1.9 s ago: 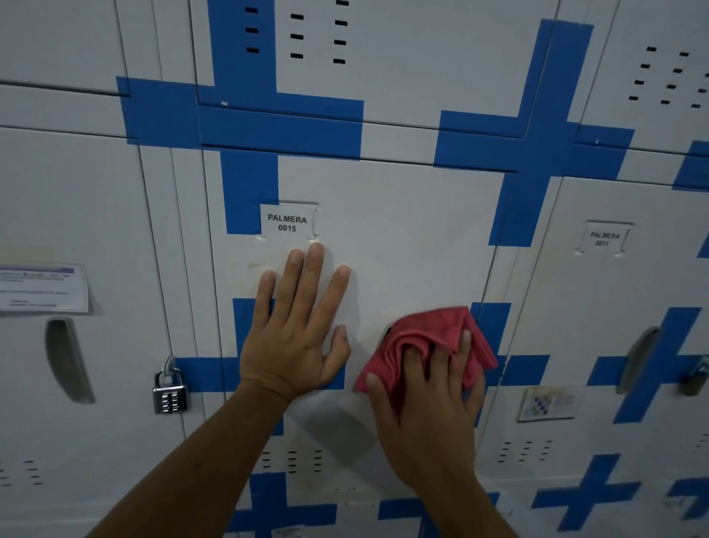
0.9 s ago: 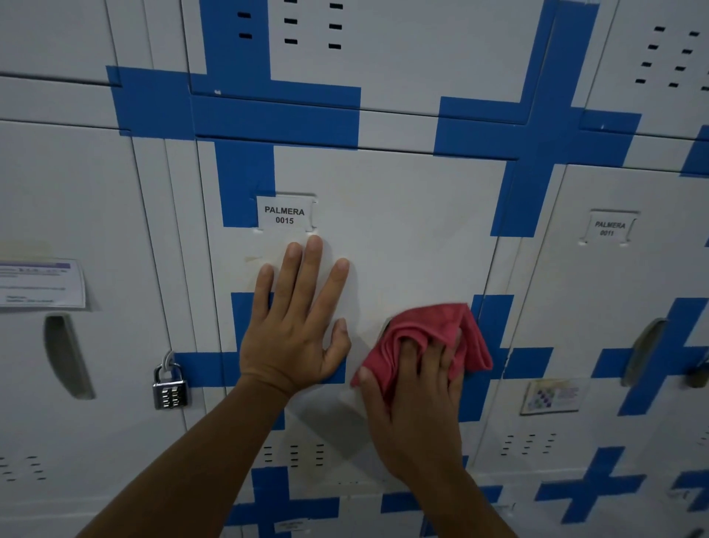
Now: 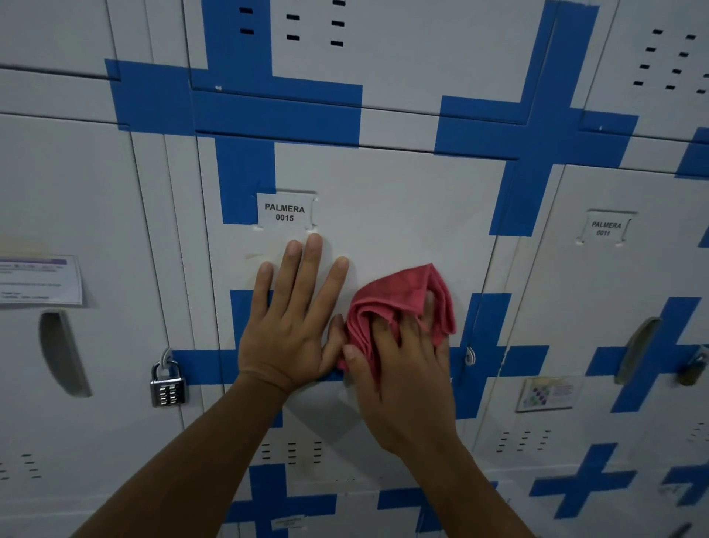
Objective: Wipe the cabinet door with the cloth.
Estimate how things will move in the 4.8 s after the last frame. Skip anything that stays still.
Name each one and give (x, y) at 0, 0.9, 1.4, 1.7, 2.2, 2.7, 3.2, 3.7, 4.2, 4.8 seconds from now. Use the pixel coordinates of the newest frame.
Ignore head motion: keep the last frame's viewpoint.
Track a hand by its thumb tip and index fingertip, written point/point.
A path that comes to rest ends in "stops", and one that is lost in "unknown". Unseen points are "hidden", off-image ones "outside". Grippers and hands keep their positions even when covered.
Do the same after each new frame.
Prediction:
pink-red cloth: (399, 307) (402, 361) (400, 352) (401, 381) (390, 365) (381, 383) (372, 390) (380, 382) (395, 423) (383, 361)
right hand: (352, 344)/(371, 300) (355, 388)/(387, 342) (354, 374)/(397, 335) (362, 407)/(391, 368) (337, 382)/(366, 347) (362, 401)/(389, 365) (342, 408)/(387, 368) (349, 422)/(372, 373) (373, 447)/(378, 423) (385, 424)/(397, 396)

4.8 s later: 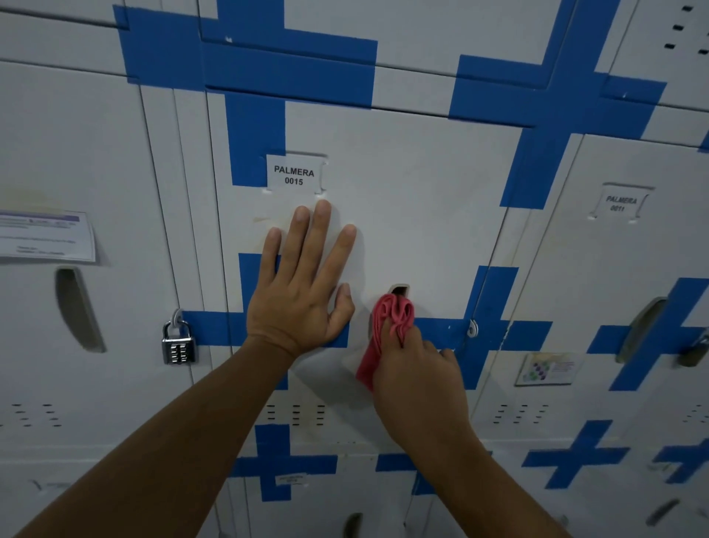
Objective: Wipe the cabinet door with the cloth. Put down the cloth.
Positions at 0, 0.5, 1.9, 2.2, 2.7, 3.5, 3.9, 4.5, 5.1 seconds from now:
pink-red cloth: (387, 331) (385, 371) (386, 400) (406, 338) (388, 345) (405, 385) (384, 356) (391, 392) (382, 381)
left hand: (344, 278)/(343, 220) (343, 277)/(342, 218) (344, 279)/(344, 220) (345, 279)/(343, 219) (344, 279)/(341, 220) (346, 280)/(342, 222) (344, 280)/(342, 221) (345, 282)/(343, 221) (368, 324)/(358, 249)
right hand: (387, 389)/(399, 364) (371, 381)/(382, 368) (369, 368)/(380, 358) (387, 360)/(391, 354) (374, 372)/(379, 371) (397, 400)/(402, 407) (370, 364)/(375, 359) (370, 370)/(389, 369) (397, 371)/(393, 369)

